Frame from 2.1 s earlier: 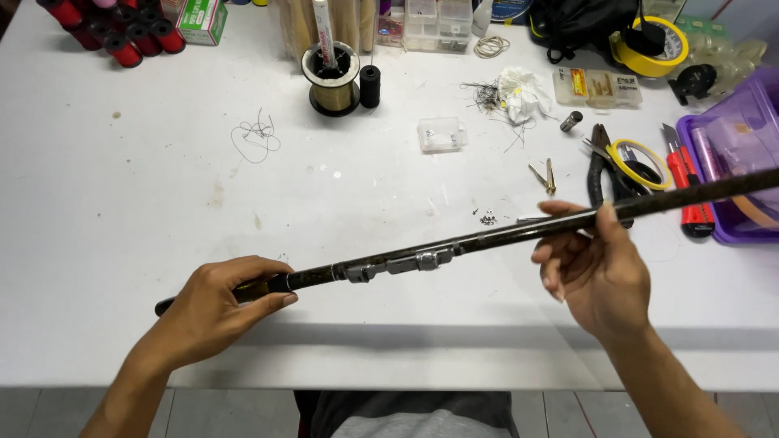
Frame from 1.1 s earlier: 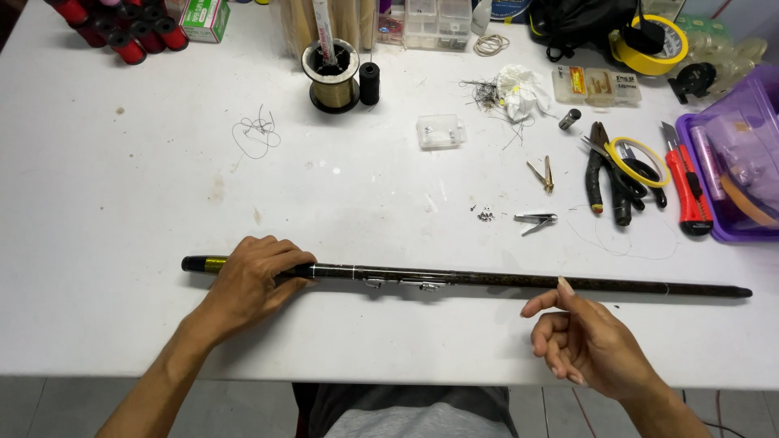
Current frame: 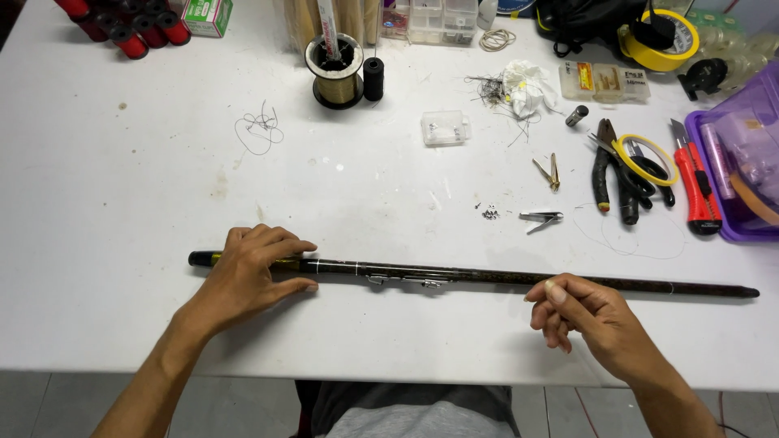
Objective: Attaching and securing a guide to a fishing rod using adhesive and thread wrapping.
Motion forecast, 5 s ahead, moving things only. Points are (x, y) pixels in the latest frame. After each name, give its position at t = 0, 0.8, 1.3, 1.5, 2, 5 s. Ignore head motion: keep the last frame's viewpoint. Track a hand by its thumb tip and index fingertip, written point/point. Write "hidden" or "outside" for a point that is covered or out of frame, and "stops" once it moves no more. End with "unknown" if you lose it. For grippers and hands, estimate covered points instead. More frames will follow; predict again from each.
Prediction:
short piece of black thread: (259, 128) (263, 124) (269, 113) (303, 148) (317, 165) (336, 312)
left hand: (313, 290)/(313, 249) (269, 148)/(262, 150) (265, 118)/(265, 129) (303, 132)/(299, 137) (179, 72)/(173, 75) (148, 320)/(152, 287)
right hand: (551, 289)/(528, 304) (538, 294)/(514, 304) (508, 260)/(484, 270) (459, 204)/(421, 171) (460, 196)/(445, 222) unknown

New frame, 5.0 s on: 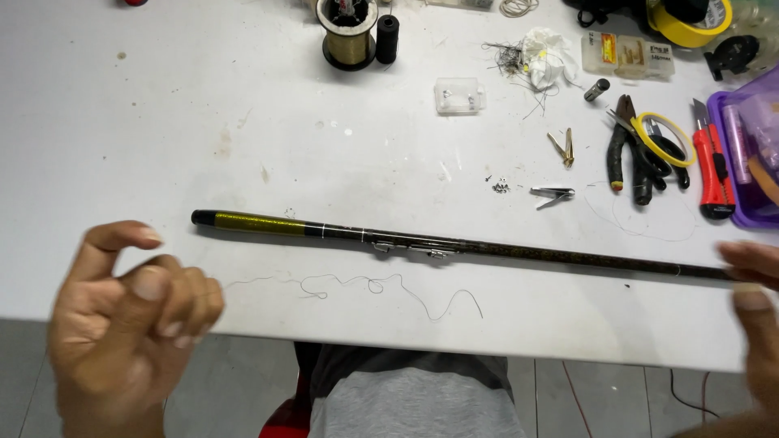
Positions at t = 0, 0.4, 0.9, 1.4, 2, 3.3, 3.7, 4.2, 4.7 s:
short piece of black thread: (353, 282) (375, 288) (372, 264) (371, 207) (322, 136) (369, 118) stops
long thin needle: (396, 1) (396, 1) (396, 1) (396, 1) (396, 1) (396, 1) outside (432, 61) (433, 71)
left hand: (159, 281)/(163, 247) (341, 257)/(344, 232) (16, 211)/(17, 243) (20, 106)/(26, 122) outside (353, 84)/(366, 78) (341, 76)/(353, 71) stops

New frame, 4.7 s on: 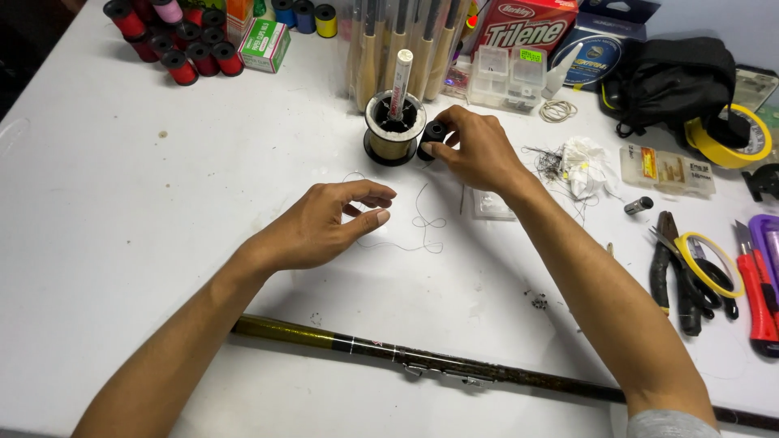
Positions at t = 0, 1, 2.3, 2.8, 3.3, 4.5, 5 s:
black thread spool: (431, 140) (446, 372) (323, 430) (319, 414) outside (367, 435) (321, 419)
left hand: (386, 212)/(394, 197) (472, 431)/(499, 369) outside/(362, 413) outside/(352, 398) outside/(452, 434) outside/(400, 428) outside/(348, 407)
right hand: (430, 150)/(438, 127) (536, 398)/(515, 402) unknown

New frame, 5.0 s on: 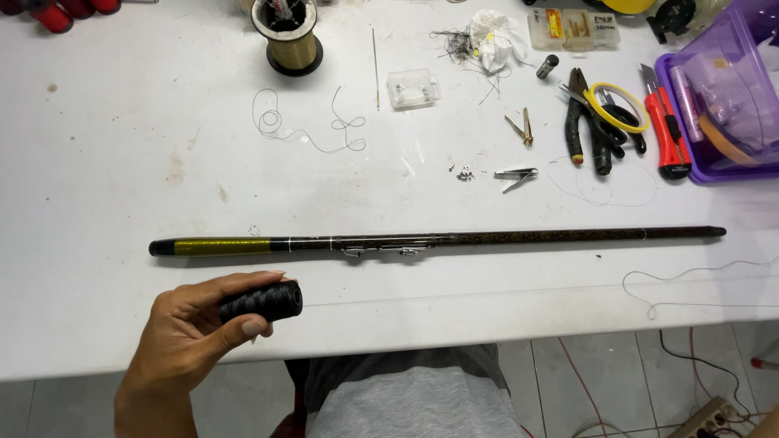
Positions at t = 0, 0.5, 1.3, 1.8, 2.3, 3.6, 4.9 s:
black thread spool: (263, 303) (246, 300) (50, 270) (35, 285) (34, 325) (111, 299) (112, 300)
thin yellow tape ring: (617, 107) (617, 107) (617, 107) (617, 107) (617, 107) (599, 35) (592, 33)
long length of black thread: (584, 288) (578, 281) (672, 275) (611, 253) (463, 269) (440, 273) (497, 260)
left hand: (265, 321)/(276, 279) (247, 317)/(260, 280) (16, 279)/(43, 238) (21, 308)/(29, 255) (9, 342)/(38, 285) (90, 306)/(130, 273) (72, 290)/(149, 260)

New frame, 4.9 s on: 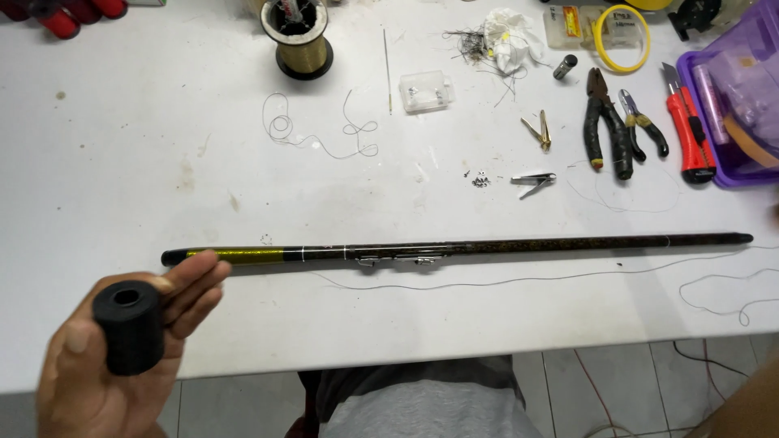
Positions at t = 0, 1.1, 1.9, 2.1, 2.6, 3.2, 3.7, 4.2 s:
black thread spool: (129, 326) (295, 285) (275, 173) (344, 108) (358, 41) (353, 42) stops
black-handled scissors: hidden (396, 313) (564, 260) (568, 253) (602, 153) (559, 117) stops
left hand: (89, 318)/(165, 280) (259, 277)/(313, 253) (295, 175)/(295, 162) (360, 118)/(350, 96) (370, 70)/(372, 53) (368, 61)/(367, 48) (397, 137)/(411, 101) (333, 179)/(335, 170)

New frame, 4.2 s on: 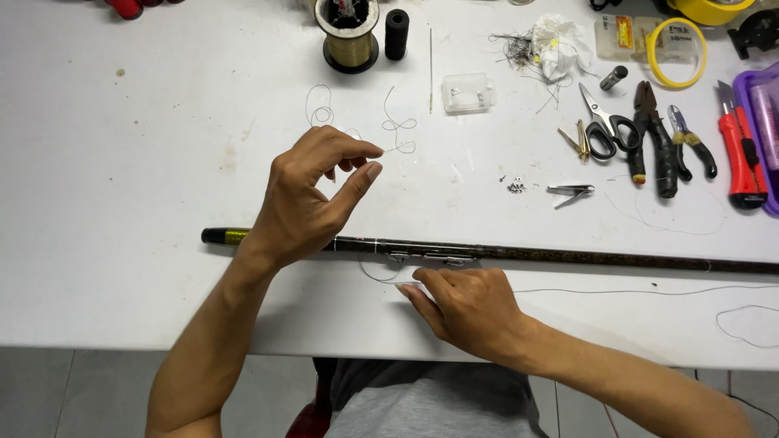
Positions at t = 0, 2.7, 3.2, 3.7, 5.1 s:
long length of black thread: (560, 291) hidden hidden (314, 168) (281, 160)

